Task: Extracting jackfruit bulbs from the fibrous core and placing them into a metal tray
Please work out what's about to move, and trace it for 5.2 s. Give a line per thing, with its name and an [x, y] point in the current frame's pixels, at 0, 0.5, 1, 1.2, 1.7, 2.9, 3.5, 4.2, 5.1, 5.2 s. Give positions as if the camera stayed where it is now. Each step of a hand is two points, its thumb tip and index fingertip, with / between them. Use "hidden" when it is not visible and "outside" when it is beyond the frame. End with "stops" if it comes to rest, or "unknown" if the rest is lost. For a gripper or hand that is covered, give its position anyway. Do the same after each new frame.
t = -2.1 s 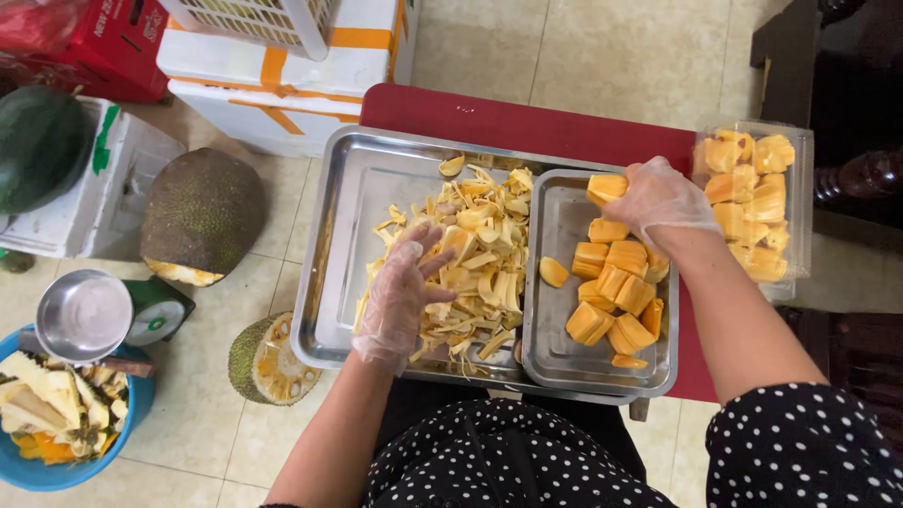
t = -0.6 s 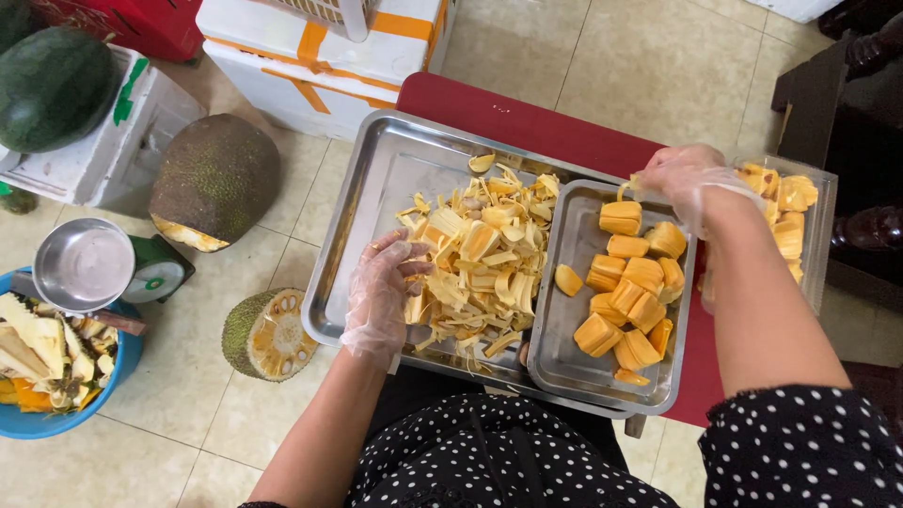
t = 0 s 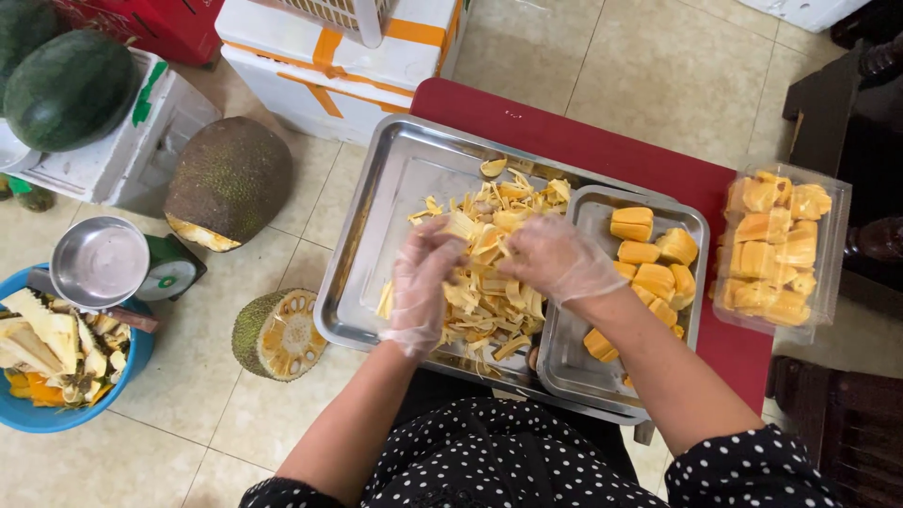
small yellow jackfruit bulb: hidden hidden hidden [525, 287] [537, 285] [541, 238] [530, 222] [516, 236] [519, 256] [522, 258]
left hand: [459, 241]/[453, 220] [512, 258]/[510, 237] [427, 215]/[430, 202] [433, 231]/[427, 218] [520, 285]/[509, 288] [561, 260]/[549, 233] [541, 227]/[526, 214] [516, 237]/[516, 210] [526, 259]/[518, 238] [531, 261]/[526, 238]
right hand: [488, 266]/[521, 268] [527, 284]/[548, 262] [549, 292]/[551, 280] [508, 304]/[529, 273] [544, 304]/[537, 255] [565, 246]/[560, 234] [583, 240]/[579, 232] [535, 252]/[542, 229] [544, 255]/[542, 257] [550, 261]/[545, 253]

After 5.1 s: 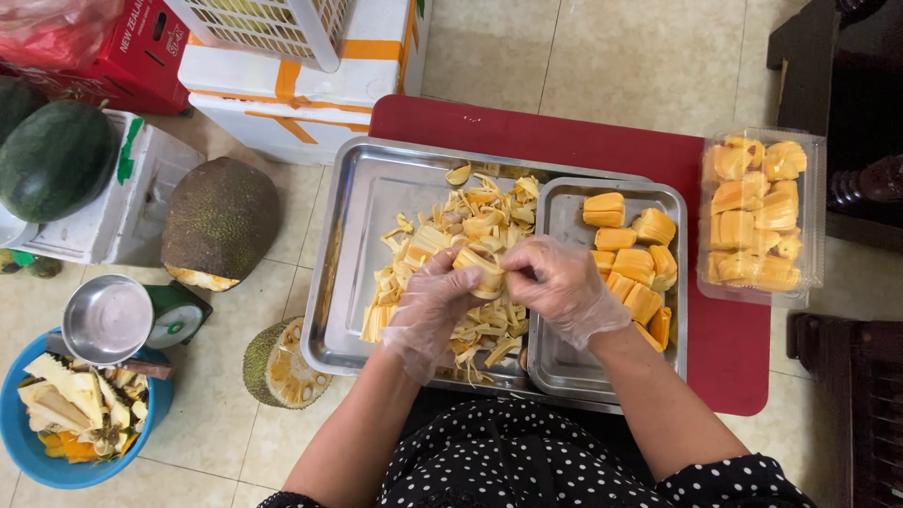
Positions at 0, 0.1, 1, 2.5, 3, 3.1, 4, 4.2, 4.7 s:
small yellow jackfruit bulb: [478, 271] [481, 272] [478, 269] [459, 259] [430, 252] [433, 252] [468, 261] [461, 268] [429, 261]
left hand: [484, 274]/[478, 251] [488, 275]/[485, 251] [496, 290]/[456, 214] [455, 260]/[451, 241] [397, 240]/[433, 240] [404, 241]/[431, 242] [464, 264]/[456, 238] [444, 249]/[455, 238] [410, 243]/[440, 231]
right hand: [503, 266]/[500, 270] [509, 271]/[503, 265] [489, 267]/[493, 267] [486, 272]/[494, 273] [488, 286]/[487, 288] [485, 285]/[505, 302] [486, 263]/[479, 251] [495, 263]/[486, 259] [476, 264]/[481, 229]

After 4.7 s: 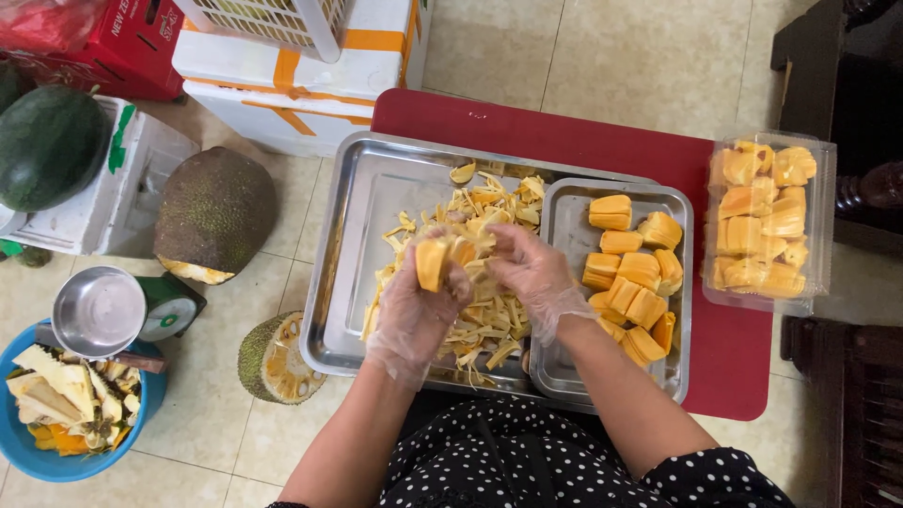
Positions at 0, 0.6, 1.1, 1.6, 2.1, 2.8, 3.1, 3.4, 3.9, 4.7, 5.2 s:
small yellow jackfruit bulb: [435, 262] [437, 277] [453, 266] [453, 264] [522, 252] hidden hidden hidden hidden hidden hidden
large yellow jackfruit bulb: hidden hidden hidden hidden hidden hidden hidden [427, 301] [463, 262] [457, 277] [465, 283]
left hand: [415, 243]/[446, 232] [408, 274]/[419, 249] [431, 267]/[438, 246] [429, 269]/[431, 248] [439, 242]/[422, 217] [357, 252]/[388, 240] [330, 256]/[347, 242] [373, 266]/[360, 244] [433, 268]/[424, 242] [442, 268]/[438, 239] [494, 304]/[461, 251]
right hand: [483, 266]/[488, 230] [464, 272]/[472, 266] [472, 329]/[476, 278] [525, 283]/[553, 206] [512, 258]/[532, 190] [651, 253]/[660, 191] [504, 285]/[498, 265] [420, 332]/[440, 317] [488, 252]/[474, 245] [476, 272]/[480, 243] [487, 290]/[484, 266]

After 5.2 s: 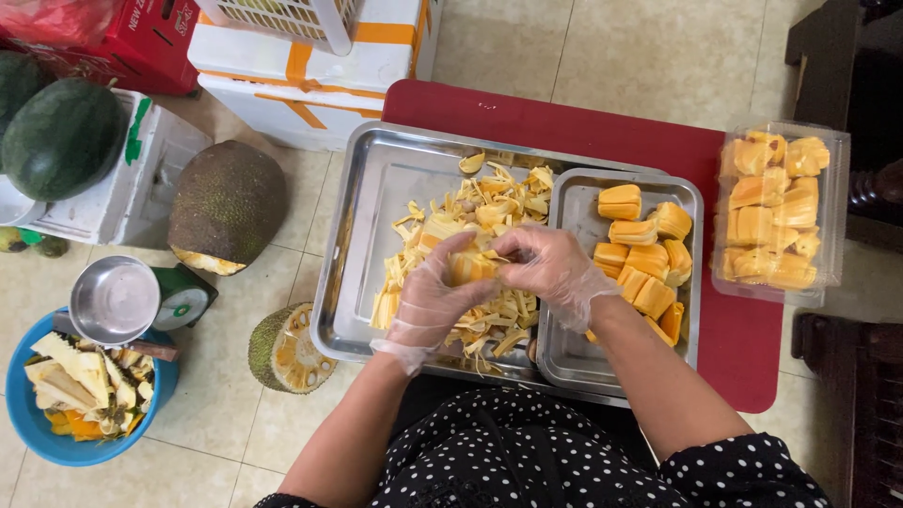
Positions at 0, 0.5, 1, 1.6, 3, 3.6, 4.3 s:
large yellow jackfruit bulb: [473, 267] [470, 264] [448, 252] [447, 251] [414, 266] [467, 274] [478, 273]
left hand: [501, 287]/[469, 236] [488, 278]/[477, 232] [439, 239]/[445, 225] [466, 247]/[444, 226] [416, 254]/[427, 211] [487, 300]/[461, 216] [494, 302]/[455, 218]
right hand: [494, 274]/[491, 250] [506, 269]/[497, 251] [490, 271]/[499, 270] [469, 268]/[484, 271] [516, 252]/[515, 254] [483, 279]/[484, 255] [495, 279]/[492, 251]

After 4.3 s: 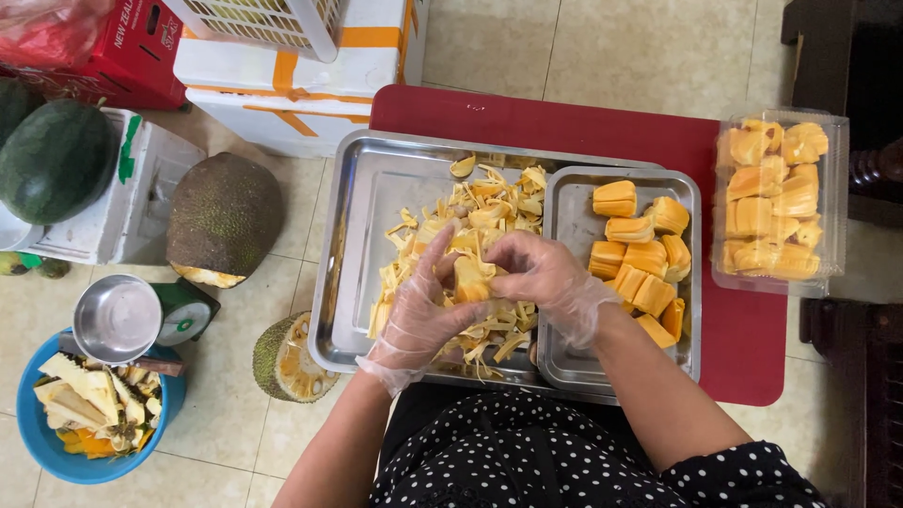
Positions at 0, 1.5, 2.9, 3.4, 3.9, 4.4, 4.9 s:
large yellow jackfruit bulb: [471, 281] [464, 309] [451, 264] [468, 269] [473, 280] [480, 286] [469, 301]
left hand: [488, 310]/[445, 226] [473, 300]/[456, 255] [428, 276]/[438, 229] [445, 276]/[456, 243] [472, 290]/[438, 236] [483, 304]/[447, 240] [482, 315]/[454, 240]
right hand: [488, 286]/[484, 258] [483, 282]/[487, 286] [479, 279]/[484, 270] [507, 273]/[496, 267] [495, 281]/[495, 281] [500, 294]/[507, 293] [516, 283]/[513, 283]

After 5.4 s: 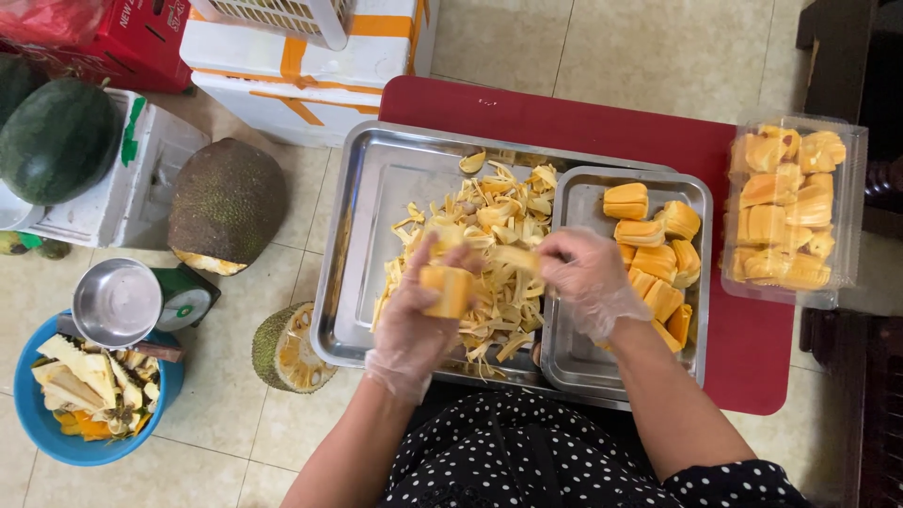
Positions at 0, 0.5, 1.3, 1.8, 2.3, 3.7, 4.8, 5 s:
large yellow jackfruit bulb: [446, 292] [450, 272] [461, 274] [472, 274] [461, 297] [457, 280] [497, 269] [574, 263]
left hand: [441, 295]/[440, 225] [426, 252]/[438, 223] [453, 262]/[454, 228] [464, 262]/[465, 229] [452, 285]/[444, 222] [449, 266]/[441, 217] [421, 230]/[444, 218] [438, 224]/[446, 218]
right hand: [536, 260]/[535, 263] [464, 290]/[484, 274] [462, 288]/[481, 286] [496, 268]/[506, 277] [517, 226]/[530, 236] [485, 282]/[473, 240] [503, 308]/[509, 225] [599, 260]/[565, 225]

